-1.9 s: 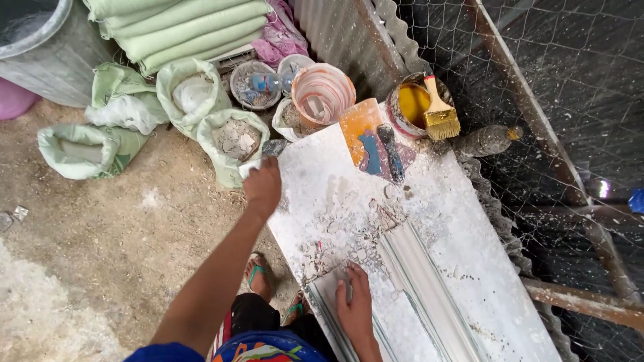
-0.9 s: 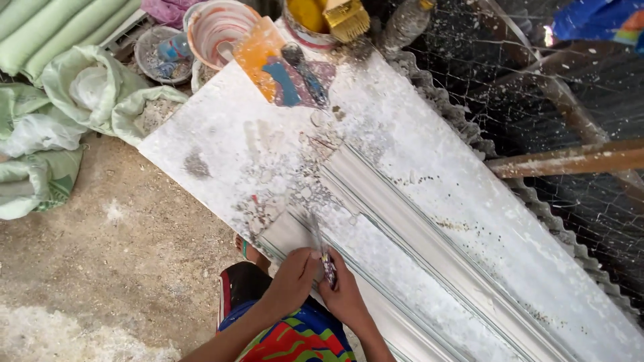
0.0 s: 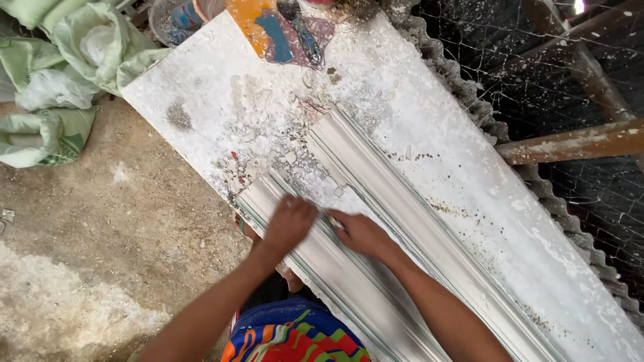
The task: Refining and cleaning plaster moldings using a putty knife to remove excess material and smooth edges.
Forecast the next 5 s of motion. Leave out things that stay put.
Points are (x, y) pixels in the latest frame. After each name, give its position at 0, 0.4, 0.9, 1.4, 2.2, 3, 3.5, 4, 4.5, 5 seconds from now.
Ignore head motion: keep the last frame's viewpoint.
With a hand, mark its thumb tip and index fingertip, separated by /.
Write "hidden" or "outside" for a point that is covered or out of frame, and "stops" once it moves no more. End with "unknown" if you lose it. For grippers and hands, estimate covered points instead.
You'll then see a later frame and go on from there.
putty knife with purple handle: (324, 214) (309, 201) (321, 216) (314, 210) (373, 253) (385, 267) (377, 262) outside (426, 319) outside
left hand: (308, 216)/(312, 215) (293, 207)/(300, 202) (332, 219)/(317, 215) (312, 217)/(324, 215) (372, 262)/(374, 260) (384, 279)/(383, 271) (374, 269)/(378, 264) outside (422, 325)/(428, 319) outside
right hand: (336, 232)/(326, 215) (324, 222)/(313, 205) (317, 253)/(323, 236) (389, 325)/(419, 318) (388, 331)/(428, 356) (386, 330)/(426, 356) (396, 336)/(430, 360) outside outside outside

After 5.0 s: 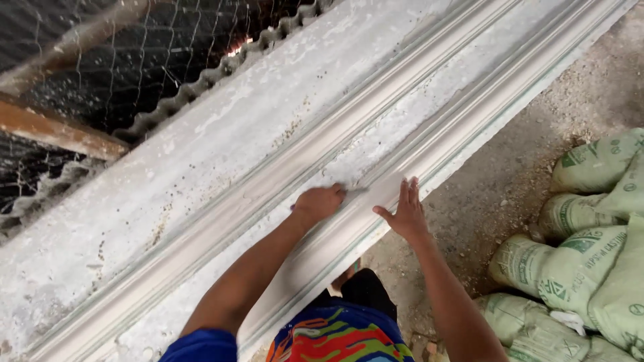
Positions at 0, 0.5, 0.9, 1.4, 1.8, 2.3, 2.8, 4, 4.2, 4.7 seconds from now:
putty knife with purple handle: (336, 197) (337, 201) (401, 145) (444, 108) (419, 134) (495, 54) (520, 36) outside outside outside
left hand: (334, 204)/(340, 196) (338, 207)/(340, 197) (403, 151)/(401, 146) (442, 113)/(443, 109) (422, 139)/(416, 136) (481, 84)/(506, 51) (517, 38)/(516, 39) outside outside outside
right hand: (371, 206)/(405, 180) (373, 203)/(405, 179) (441, 153)/(465, 126) (465, 127)/(488, 98) (463, 127)/(486, 100) (484, 125)/(496, 93) (593, 28)/(584, 24) outside outside outside

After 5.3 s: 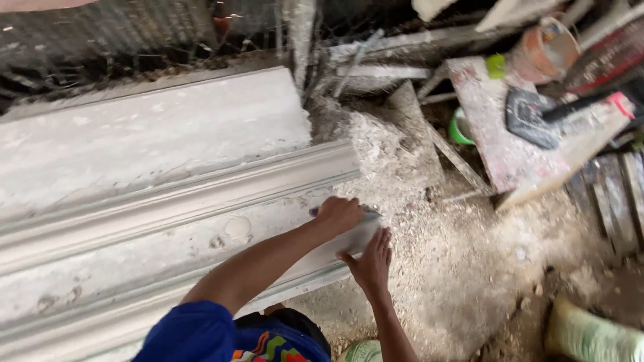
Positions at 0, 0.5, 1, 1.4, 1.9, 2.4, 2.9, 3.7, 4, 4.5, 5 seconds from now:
putty knife with purple handle: (348, 211) (163, 305) outside outside outside outside outside outside outside outside outside
left hand: (358, 213)/(351, 215) (157, 312)/(172, 302) outside outside outside outside outside outside outside outside outside
right hand: (334, 254)/(379, 229) (284, 238)/(309, 210) (53, 355)/(43, 331) outside outside outside outside outside outside outside outside

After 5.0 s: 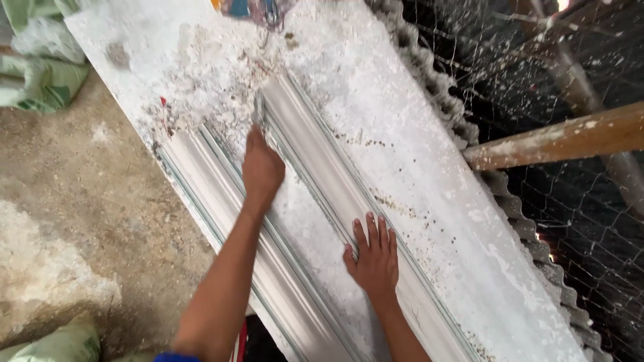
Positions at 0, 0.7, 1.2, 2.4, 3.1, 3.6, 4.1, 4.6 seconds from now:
putty knife with purple handle: (259, 123) (258, 124) (274, 243) (313, 212) (346, 253) (374, 295) outside outside
left hand: (264, 153)/(255, 127) (268, 156)/(257, 133) (273, 261)/(262, 238) (295, 214)/(304, 219) (327, 252)/(336, 258) (356, 298)/(364, 297) outside outside
right hand: (348, 244)/(355, 220) (348, 243)/(354, 218) (352, 246)/(358, 223) (361, 335)/(379, 338) (362, 346)/(378, 344) outside outside outside

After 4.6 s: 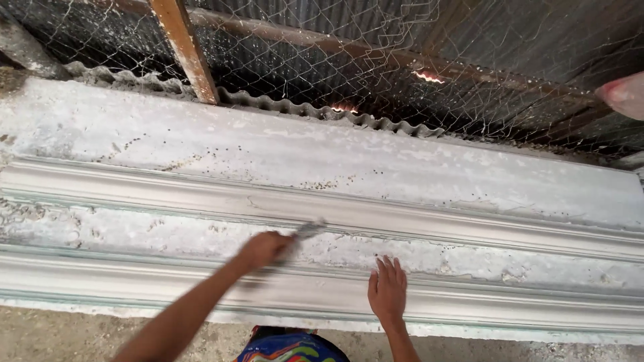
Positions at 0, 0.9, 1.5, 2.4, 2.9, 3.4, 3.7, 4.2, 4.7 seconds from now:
putty knife with purple handle: (295, 238) (449, 253) (475, 261) (542, 263) (596, 270) outside outside outside outside
left hand: (286, 249)/(296, 243) (445, 264)/(451, 255) (471, 275)/(474, 264) (543, 274)/(543, 266) (592, 279)/(593, 274) outside outside outside outside
right hand: (374, 273)/(377, 260) (488, 272)/(485, 261) (531, 288)/(532, 277) outside/(641, 286) outside outside outside outside outside

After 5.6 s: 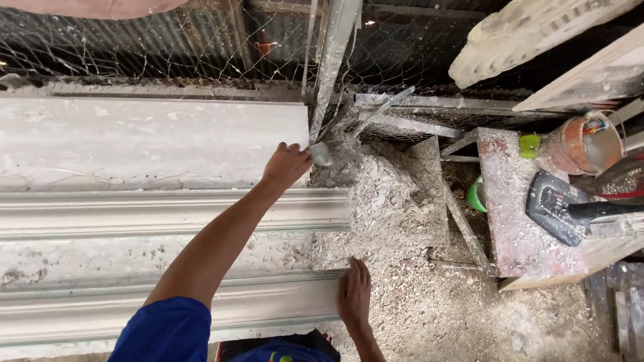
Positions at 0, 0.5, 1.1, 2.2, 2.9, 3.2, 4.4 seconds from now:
putty knife with purple handle: (307, 155) (279, 152) (263, 162) outside outside outside outside
left hand: (287, 171)/(304, 159) (263, 157)/(261, 159) (258, 164)/(266, 166) outside outside outside outside
right hand: (346, 275)/(350, 260) (344, 274)/(346, 260) (345, 277)/(347, 261) (303, 250)/(306, 238) outside outside outside

